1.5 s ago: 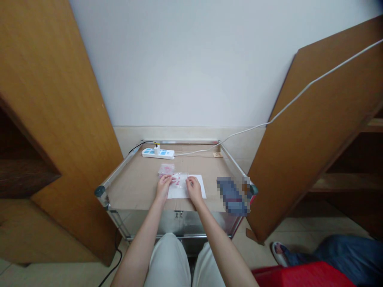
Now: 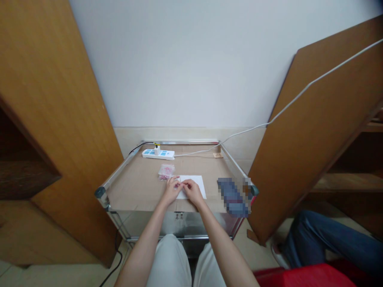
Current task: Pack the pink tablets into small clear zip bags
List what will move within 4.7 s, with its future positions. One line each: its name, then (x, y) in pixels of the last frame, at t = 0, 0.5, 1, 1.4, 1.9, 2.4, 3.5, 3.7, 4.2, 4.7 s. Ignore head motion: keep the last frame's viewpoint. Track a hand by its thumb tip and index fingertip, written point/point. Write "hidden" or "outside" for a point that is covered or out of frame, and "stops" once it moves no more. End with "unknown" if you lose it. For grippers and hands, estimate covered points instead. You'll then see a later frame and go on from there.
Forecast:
left hand: (182, 184)/(183, 186) (180, 184)/(182, 187) (180, 186)/(181, 189) (179, 187)/(179, 190) (179, 186)/(180, 188) (178, 185)/(179, 187) (182, 190)/(187, 176) (183, 190)/(187, 177) (180, 190)/(181, 177) (180, 189)/(180, 175)
right hand: (185, 185)/(181, 184) (183, 185)/(181, 185) (184, 185)/(181, 187) (185, 186)/(182, 187) (185, 186)/(185, 184) (188, 186)/(183, 185) (183, 185)/(182, 182) (183, 185)/(182, 182) (188, 182)/(188, 180) (190, 172)/(187, 170)

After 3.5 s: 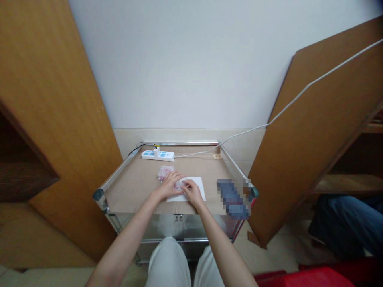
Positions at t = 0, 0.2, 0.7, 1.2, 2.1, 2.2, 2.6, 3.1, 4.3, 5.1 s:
small clear zip bag: (180, 185) (179, 185) (177, 184) (177, 183) (176, 182) (177, 182) (178, 182) (178, 182) (176, 176) (176, 186)
left hand: (182, 192)/(186, 178) (182, 192)/(186, 179) (180, 191)/(181, 178) (179, 191)/(180, 177) (178, 190)/(178, 178) (179, 190)/(179, 177) (179, 189)/(179, 178) (178, 189)/(181, 177) (179, 177)/(177, 167) (174, 179)/(174, 181)
right hand: (182, 187)/(182, 183) (182, 187)/(182, 184) (188, 183)/(187, 181) (189, 173)/(187, 171) (185, 174)/(180, 174) (185, 174)/(180, 173) (186, 174)/(181, 174) (186, 174)/(181, 174) (180, 177)/(179, 176) (182, 177)/(181, 179)

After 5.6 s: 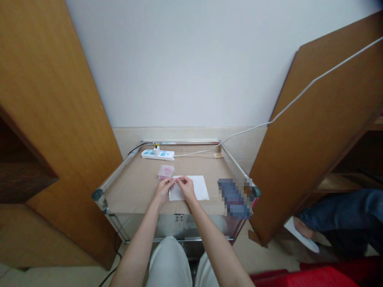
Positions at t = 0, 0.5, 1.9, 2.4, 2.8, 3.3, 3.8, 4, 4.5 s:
small clear zip bag: (175, 188) (175, 188) (174, 188) (174, 189) (175, 188) (175, 188) (176, 188) (176, 187) (173, 179)
left hand: (175, 181)/(175, 182) (175, 181)/(175, 182) (174, 181)/(174, 181) (174, 181)/(174, 180) (174, 181)/(174, 180) (172, 180)/(173, 180) (172, 180)/(173, 180) (172, 180)/(172, 180) (168, 177)/(167, 175)

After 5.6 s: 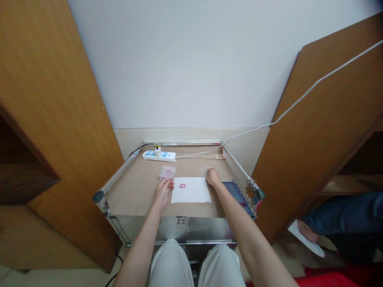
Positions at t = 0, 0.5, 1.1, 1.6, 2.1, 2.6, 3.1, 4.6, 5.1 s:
small clear zip bag: (168, 172) (168, 172) (168, 172) (168, 172) (170, 172) (170, 171) (170, 167) (178, 178) (179, 178)
left hand: (171, 181)/(172, 180) (171, 180)/(172, 181) (176, 183)/(176, 182) (176, 182)/(176, 182) (169, 178)/(168, 169) (170, 176)/(169, 173) (164, 167)/(165, 168) (182, 178)/(182, 180) (183, 181)/(183, 183)
right hand: (210, 175)/(207, 173) (210, 175)/(207, 173) (203, 172)/(199, 166) (194, 179)/(190, 176) (194, 179)/(190, 176) (195, 178)/(191, 176) (195, 178)/(191, 176) (186, 182)/(183, 181) (186, 183)/(184, 184)

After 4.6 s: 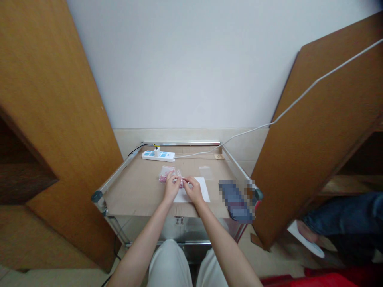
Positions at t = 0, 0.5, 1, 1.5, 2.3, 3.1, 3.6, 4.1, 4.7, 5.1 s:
left hand: (180, 178)/(181, 180) (181, 181)/(181, 183) (180, 183)/(180, 185) (178, 183)/(178, 187) (172, 184)/(170, 176) (180, 190)/(180, 178) (177, 187)/(176, 176) (180, 188)/(179, 177) (182, 190)/(185, 178) (182, 191)/(185, 178)
right hand: (184, 182)/(181, 181) (184, 183)/(182, 184) (183, 185)/(183, 187) (186, 183)/(185, 182) (183, 183)/(181, 180) (182, 183)/(180, 183) (194, 173)/(190, 173) (191, 174)/(183, 173) stops

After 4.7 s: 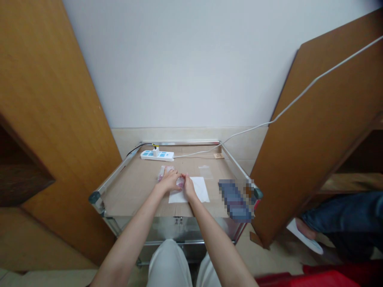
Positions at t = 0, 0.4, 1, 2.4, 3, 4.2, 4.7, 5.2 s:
small clear zip bag: (179, 183) (180, 182) (180, 182) (181, 181) (179, 174) (176, 189) (175, 191) (175, 193)
left hand: (181, 190)/(183, 178) (181, 191)/(183, 178) (181, 190)/(185, 178) (184, 188)/(186, 178) (182, 176)/(180, 166) (175, 182)/(176, 181) stops
right hand: (187, 174)/(180, 175) (188, 174)/(180, 174) (188, 173)/(181, 174) (189, 173)/(181, 174) (189, 174)/(181, 175) (181, 179)/(177, 182) (178, 181)/(176, 183) (178, 181)/(176, 183)

